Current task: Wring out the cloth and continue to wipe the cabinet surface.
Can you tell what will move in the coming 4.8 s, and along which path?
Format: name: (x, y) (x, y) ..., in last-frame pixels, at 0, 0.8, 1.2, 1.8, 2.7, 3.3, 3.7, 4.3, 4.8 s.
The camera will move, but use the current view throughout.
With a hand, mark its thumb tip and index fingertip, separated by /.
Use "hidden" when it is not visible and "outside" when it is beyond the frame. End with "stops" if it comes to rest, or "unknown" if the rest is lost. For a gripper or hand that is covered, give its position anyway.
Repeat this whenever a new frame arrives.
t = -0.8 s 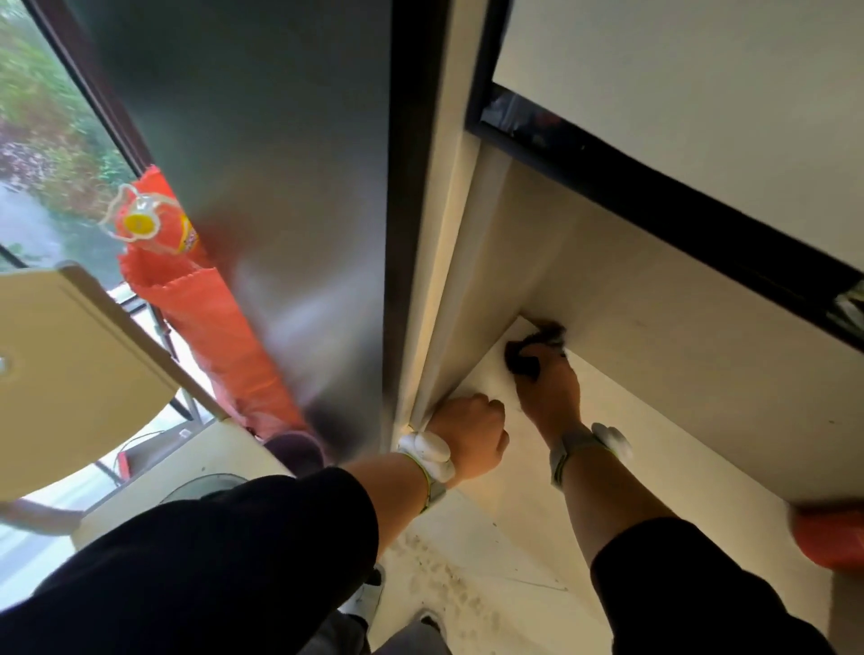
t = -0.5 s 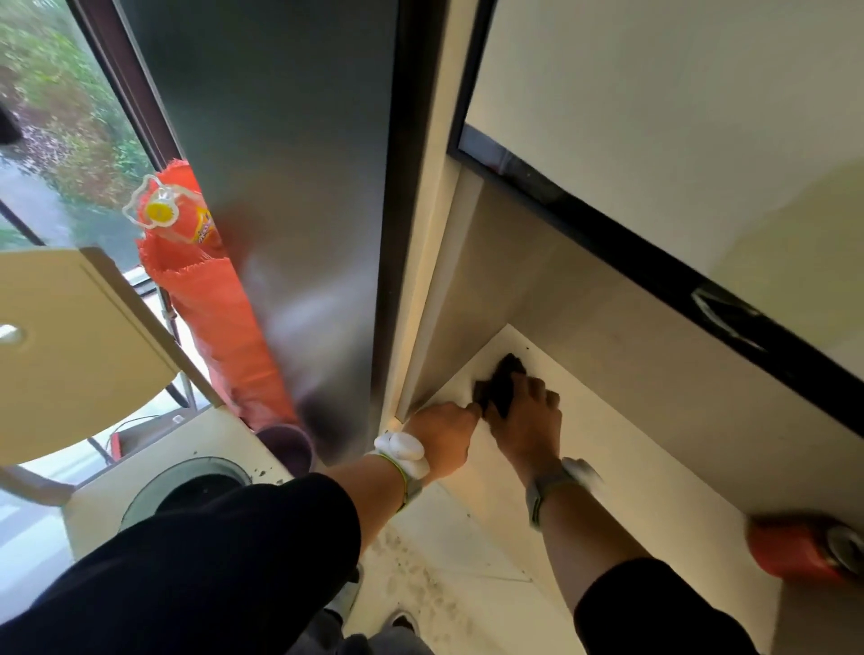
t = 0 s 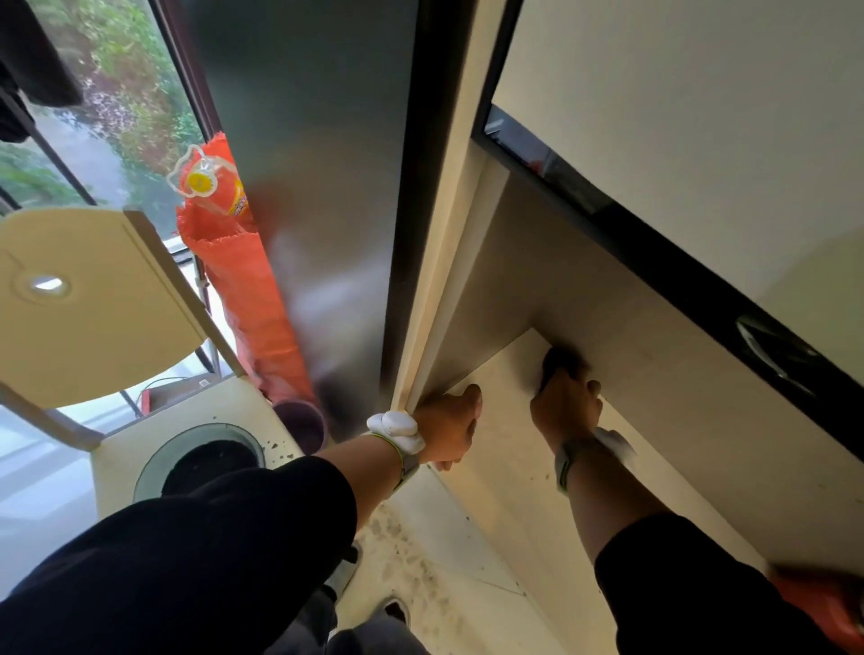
dark gray cleaning cloth: (559, 363) (502, 374) (516, 364) (466, 410) (594, 461) (437, 438) (430, 422) (458, 470) (500, 482)
left hand: (471, 414)/(470, 425) (436, 493)/(403, 510) (416, 491)/(381, 505) (408, 497)/(384, 487) (417, 503)/(395, 500) (382, 519)/(369, 522) (344, 516)/(335, 516) (323, 507)/(312, 509) (320, 527)/(308, 530)
right hand: (550, 396)/(558, 375) (497, 383)/(495, 366) (509, 373)/(513, 358) (468, 431)/(454, 408) (584, 493)/(594, 456) (453, 462)/(443, 431) (427, 432)/(433, 421) (462, 480)/(471, 462) (505, 492)/(524, 465)

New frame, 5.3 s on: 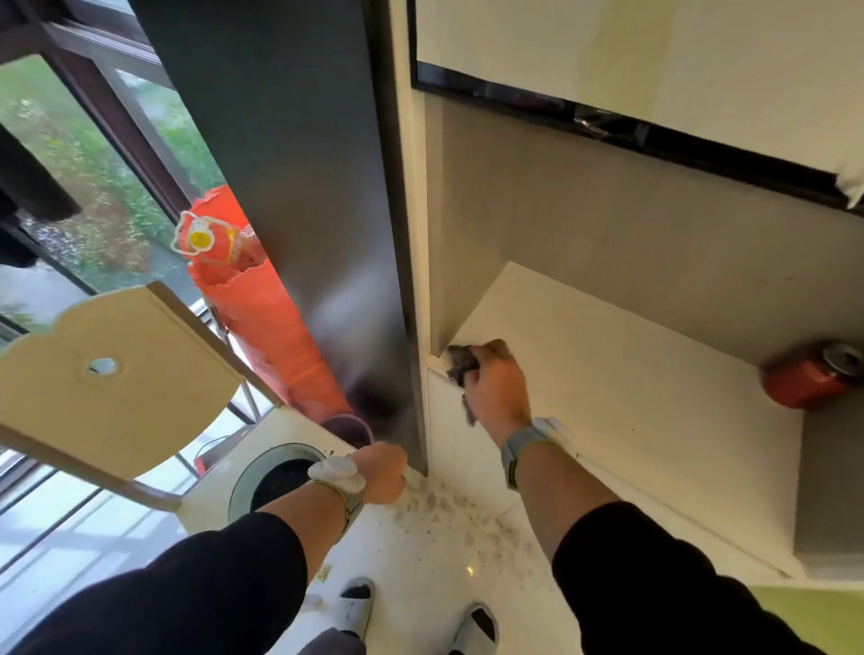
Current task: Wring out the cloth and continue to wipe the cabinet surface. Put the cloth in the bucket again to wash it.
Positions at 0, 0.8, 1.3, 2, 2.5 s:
dark gray cleaning cloth: (462, 369) (673, 427) (437, 465) (330, 475) (336, 465)
left hand: (397, 474)/(390, 480) (521, 469)/(509, 470) (403, 500)/(396, 498) (282, 527)/(277, 538) (255, 549)/(253, 557)
right hand: (469, 373)/(466, 362) (693, 449)/(695, 418) (450, 470)/(443, 463) (340, 481)/(343, 464) (344, 481)/(349, 469)

